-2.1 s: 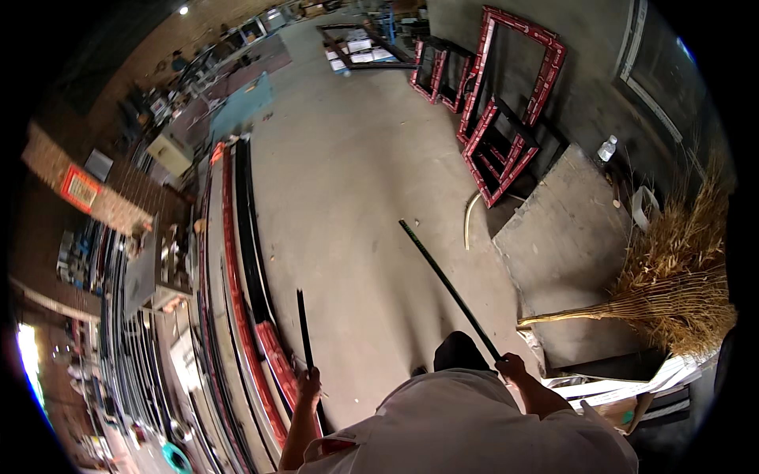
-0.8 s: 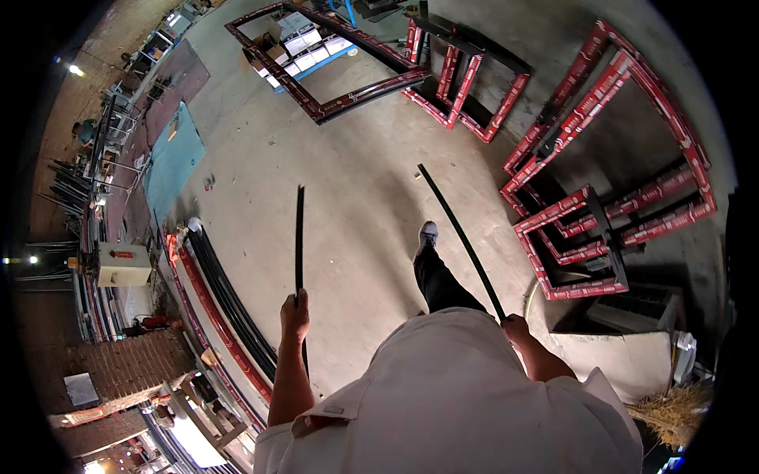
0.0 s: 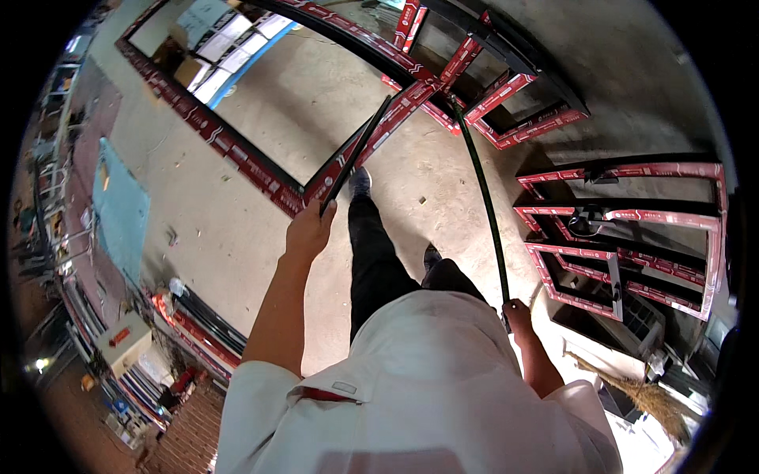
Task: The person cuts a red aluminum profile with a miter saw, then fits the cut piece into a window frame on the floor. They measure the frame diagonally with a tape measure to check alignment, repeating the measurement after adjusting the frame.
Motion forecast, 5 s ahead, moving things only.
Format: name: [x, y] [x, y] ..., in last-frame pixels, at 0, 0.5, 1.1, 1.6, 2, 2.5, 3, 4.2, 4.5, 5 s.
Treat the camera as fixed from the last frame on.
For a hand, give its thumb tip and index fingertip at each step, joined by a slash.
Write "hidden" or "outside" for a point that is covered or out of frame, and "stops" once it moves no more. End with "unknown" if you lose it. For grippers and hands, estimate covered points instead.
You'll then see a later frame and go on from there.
black aluminum profile strip: [347, 167] [357, 132] [360, 137] [361, 138] [360, 138] [359, 141] [360, 142] [371, 128] [353, 145] [373, 119]
green tape measure: [489, 204] [459, 213] [470, 210] [458, 213] [455, 213] [452, 215] [452, 212] [441, 217] stops
left hand: [334, 204]/[321, 213] [350, 127]/[337, 141] [357, 129]/[348, 143] [359, 134]/[348, 145] [357, 133]/[349, 146] [361, 133]/[351, 147] [357, 133]/[351, 146] [370, 123]/[367, 124] [391, 100]/[388, 102] [375, 110]/[369, 120]
right hand: [503, 305]/[502, 306] [469, 309]/[467, 312] [475, 298]/[474, 302] [471, 296]/[469, 300] [469, 295]/[467, 299] [462, 291]/[460, 295] [457, 282]/[454, 285] [442, 292]/[439, 296] [437, 296]/[434, 300] [436, 298]/[433, 299]

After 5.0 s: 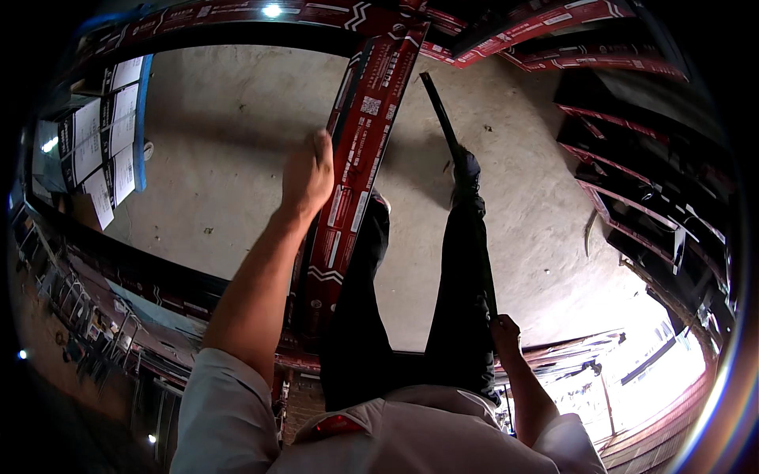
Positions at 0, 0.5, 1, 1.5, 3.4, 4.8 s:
black aluminum profile strip: [332, 128] [323, 171] [316, 196] [316, 196] hidden hidden
green tape measure: [476, 204] [489, 189] [547, 164] [439, 166] [127, 301] [96, 309]
left hand: [325, 134]/[326, 145] [297, 275]/[300, 279] [388, 342]/[376, 334] [360, 438]/[360, 421] outside [115, 362]/[118, 361]
right hand: [493, 322]/[490, 321] [520, 306]/[516, 308] [578, 291]/[576, 293] [551, 291]/[549, 294] [144, 301]/[146, 292] [98, 313]/[98, 314]

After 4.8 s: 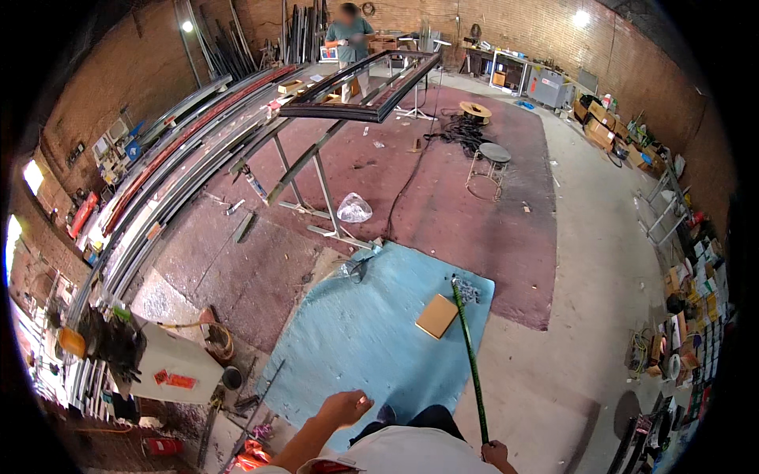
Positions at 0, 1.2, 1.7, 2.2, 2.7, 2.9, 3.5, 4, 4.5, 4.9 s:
green tape measure: [473, 361] [467, 189] [458, 157] [462, 104] [398, 81] [377, 79] [383, 89] stops
left hand: [377, 400]/[368, 402] [397, 165]/[391, 169] [388, 121]/[386, 121] [394, 102]/[386, 100] [399, 106]/[385, 102] [400, 103]/[386, 105] [390, 103]/[389, 108] [390, 108]/[391, 114] [389, 106]/[390, 111] [388, 101]/[389, 106]
right hand: [488, 446]/[487, 451] [482, 240]/[481, 242] [475, 190]/[474, 194] [478, 135]/[478, 139] [444, 93]/[445, 95] [426, 82]/[425, 82] [407, 80]/[405, 78] stops

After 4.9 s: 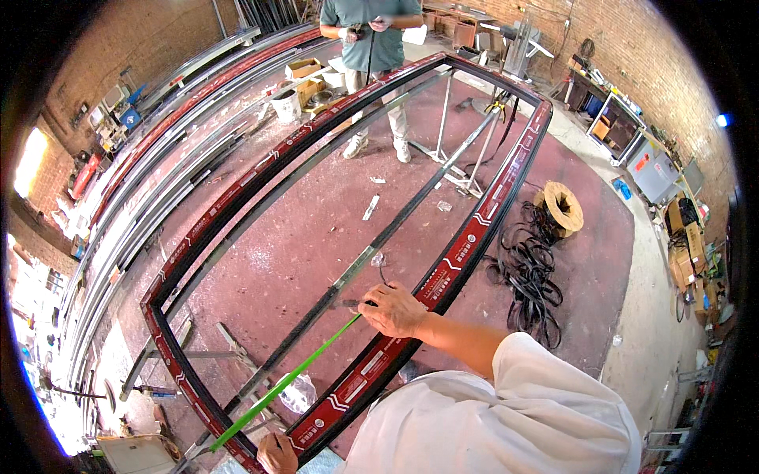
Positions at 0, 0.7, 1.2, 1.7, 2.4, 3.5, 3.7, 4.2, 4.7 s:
right hand: [369, 317]/[364, 308] [368, 316]/[363, 307] [369, 316]/[363, 306] [368, 317]/[363, 307] [369, 316]/[363, 306] [368, 315]/[365, 309] [371, 311]/[367, 306] [374, 307]/[367, 301] [376, 302]/[372, 298]

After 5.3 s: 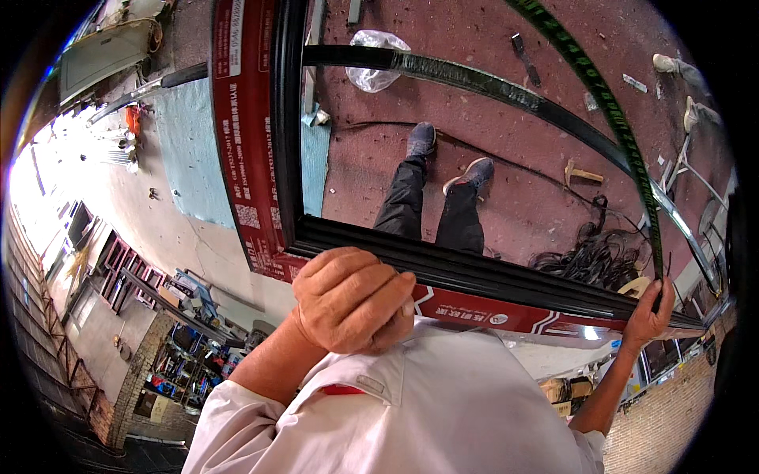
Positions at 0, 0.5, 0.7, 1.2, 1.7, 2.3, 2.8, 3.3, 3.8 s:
green tape measure: [605, 101] [600, 87] [526, 53] [523, 69] [545, 80] [577, 98] [601, 122] [613, 143] [620, 164]
left hand: [399, 286]/[409, 275] [400, 287]/[412, 274] [404, 281]/[415, 270] [407, 268]/[416, 259] [409, 263]/[416, 255] [404, 251]/[408, 241] [416, 267]/[412, 256] [410, 254]/[399, 225] [396, 238]/[380, 224]
right hand: [656, 284]/[662, 276] [657, 286]/[663, 278] [654, 284]/[658, 275] [652, 277]/[657, 270] [652, 277]/[657, 273] [649, 272]/[655, 269] [648, 269]/[653, 265] [645, 262]/[650, 258] [641, 258]/[644, 250]

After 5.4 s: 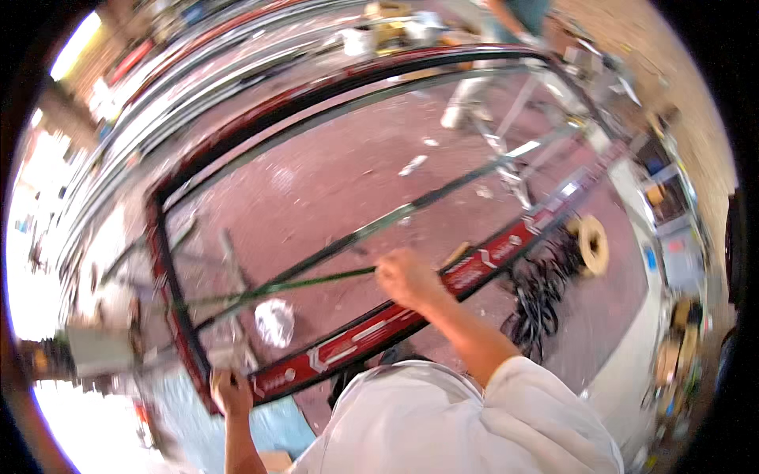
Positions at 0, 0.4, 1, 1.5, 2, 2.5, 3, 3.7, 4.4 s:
green tape measure: [279, 287] [256, 290] [267, 263] [248, 242] [247, 232] [207, 300] [199, 319] [276, 351] [306, 357]
left hand: [232, 386]/[233, 389] [236, 382]/[236, 384] [244, 384]/[242, 383] [249, 387]/[245, 385] [249, 389]/[245, 385] [247, 389]/[244, 386] [244, 382]/[241, 385] [239, 372]/[237, 375] [238, 369]/[234, 372]
right hand: [367, 279]/[368, 275] [378, 272]/[377, 265] [393, 265]/[394, 258] [367, 275]/[370, 269] [340, 298]/[345, 289] [322, 359]/[325, 350] [344, 389]/[346, 381] [387, 412]/[387, 404] [403, 422]/[403, 414]

